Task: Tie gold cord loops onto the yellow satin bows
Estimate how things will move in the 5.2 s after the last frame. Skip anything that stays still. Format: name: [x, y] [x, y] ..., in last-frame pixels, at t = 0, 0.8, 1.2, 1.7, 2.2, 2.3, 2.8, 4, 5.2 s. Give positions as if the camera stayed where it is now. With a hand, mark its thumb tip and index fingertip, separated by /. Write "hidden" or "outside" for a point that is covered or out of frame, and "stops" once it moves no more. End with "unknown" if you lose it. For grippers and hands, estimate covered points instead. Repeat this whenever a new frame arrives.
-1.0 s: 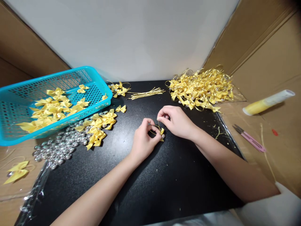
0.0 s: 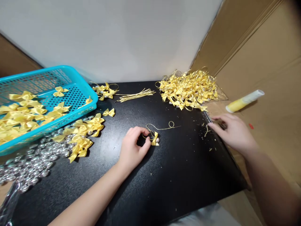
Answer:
pink thread snips: [214, 124] [232, 131] [204, 140] [162, 155] [161, 152] [161, 152] [162, 152] [235, 133] [235, 133]
left hand: [147, 137]/[148, 137] [149, 135]/[151, 134] [153, 133]/[150, 135] [152, 135]/[150, 136] [152, 136]/[150, 138] [152, 136]/[150, 138] [152, 138]/[151, 139] [146, 132]/[147, 134] [160, 133]/[156, 132]
right hand: [209, 123]/[209, 121] [228, 129]/[226, 131] [204, 132]/[202, 138] [160, 145]/[156, 148] [160, 143]/[158, 147] [160, 143]/[158, 147] [158, 143]/[157, 146] [207, 126]/[204, 120] [156, 148]/[159, 140]

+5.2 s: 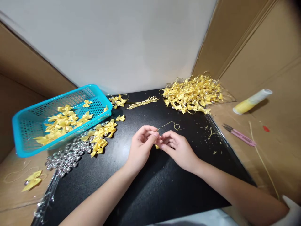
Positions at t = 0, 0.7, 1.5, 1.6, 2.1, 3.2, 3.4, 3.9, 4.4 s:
yellow satin bow with bell and gold loop: [157, 144] [150, 144] [151, 140] [153, 140] [159, 140] [160, 144] [161, 144] [160, 146] [163, 140]
left hand: [160, 133]/[157, 132] [143, 134]/[142, 130] [157, 139]/[155, 139] [157, 139]/[154, 137] [157, 143]/[158, 139] [159, 143]/[157, 154] [160, 145]/[156, 155] [161, 147]/[158, 157] [158, 149]/[161, 147]
right hand: [157, 147]/[160, 140] [162, 145]/[164, 140] [165, 146]/[165, 146] [162, 147]/[165, 145] [165, 142]/[163, 147] [166, 142]/[164, 146] [165, 142]/[167, 149] [164, 147]/[166, 150] [167, 139]/[166, 147]

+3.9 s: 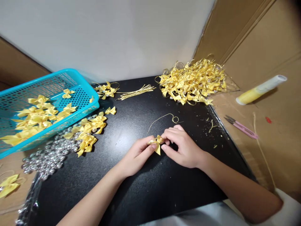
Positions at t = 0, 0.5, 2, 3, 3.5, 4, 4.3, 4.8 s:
yellow satin bow with bell and gold loop: [157, 143] [160, 136] [160, 141] stops
pink thread snips: [241, 127] [241, 127] [241, 127] [186, 147] [174, 149] [175, 149] [175, 149] [180, 146]
left hand: [158, 144]/[154, 154] [154, 145]/[158, 144] [161, 143]/[158, 140] [164, 146]/[156, 144] [163, 146]/[155, 146] stops
right hand: [161, 144]/[163, 147] [164, 135]/[164, 143] [176, 131]/[173, 129] [191, 147]/[188, 146] [175, 153]/[172, 151] [175, 152]/[172, 149] [175, 151]/[173, 149] [181, 148]/[178, 145]

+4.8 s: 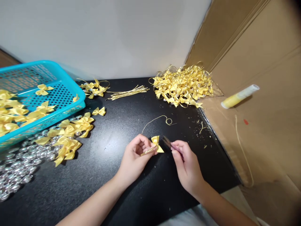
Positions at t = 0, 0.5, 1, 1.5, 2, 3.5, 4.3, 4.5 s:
pink thread snips: [174, 148] [172, 140] [225, 116] [171, 151] stops
left hand: [158, 148]/[148, 150] [160, 151]/[156, 147] [157, 148]/[158, 146] [156, 145]/[157, 144] [157, 145]/[152, 143] stops
right hand: [175, 150]/[172, 147] [156, 147]/[156, 144] [219, 117]/[214, 113] [167, 151]/[165, 143] [168, 150]/[166, 143] stops

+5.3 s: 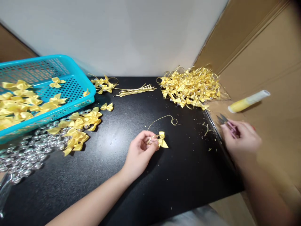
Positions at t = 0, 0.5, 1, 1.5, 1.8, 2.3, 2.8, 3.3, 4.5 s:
left hand: [160, 141]/[156, 141] [162, 145]/[157, 143] [161, 147]/[158, 144] [161, 145]/[164, 142] [160, 146]/[163, 142] [158, 145]/[163, 145] [159, 145]/[157, 147] [160, 147]/[159, 149] [158, 147]/[157, 151]
right hand: [220, 127]/[222, 121] [220, 126]/[222, 121] [162, 141]/[161, 142] [164, 141]/[164, 144] [165, 141]/[164, 144] [165, 141]/[164, 144] [164, 143]/[163, 146] [164, 145]/[166, 150] [166, 140]/[168, 147]

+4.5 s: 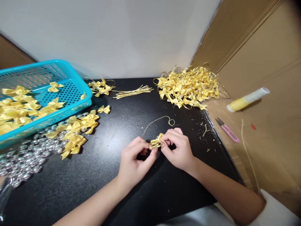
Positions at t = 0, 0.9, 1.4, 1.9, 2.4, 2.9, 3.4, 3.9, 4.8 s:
yellow satin bow with bell and gold loop: [157, 141] [157, 140] [157, 140] [158, 140] [157, 138] [155, 142] [157, 147] [159, 146] [217, 102]
left hand: [155, 148]/[154, 152] [157, 143]/[154, 149] [157, 146]/[152, 135] [156, 146]/[162, 141] [156, 142]/[160, 140] [151, 137]/[156, 146] [158, 140]/[157, 133] [152, 136]/[151, 138] [139, 131]/[140, 134]
right hand: [163, 142]/[164, 149] [162, 141]/[163, 149] [163, 141]/[163, 147] [162, 141]/[164, 147] [160, 144]/[161, 145] [166, 132]/[165, 135] [157, 135]/[158, 137] [164, 132]/[166, 136] [223, 100]/[221, 96]

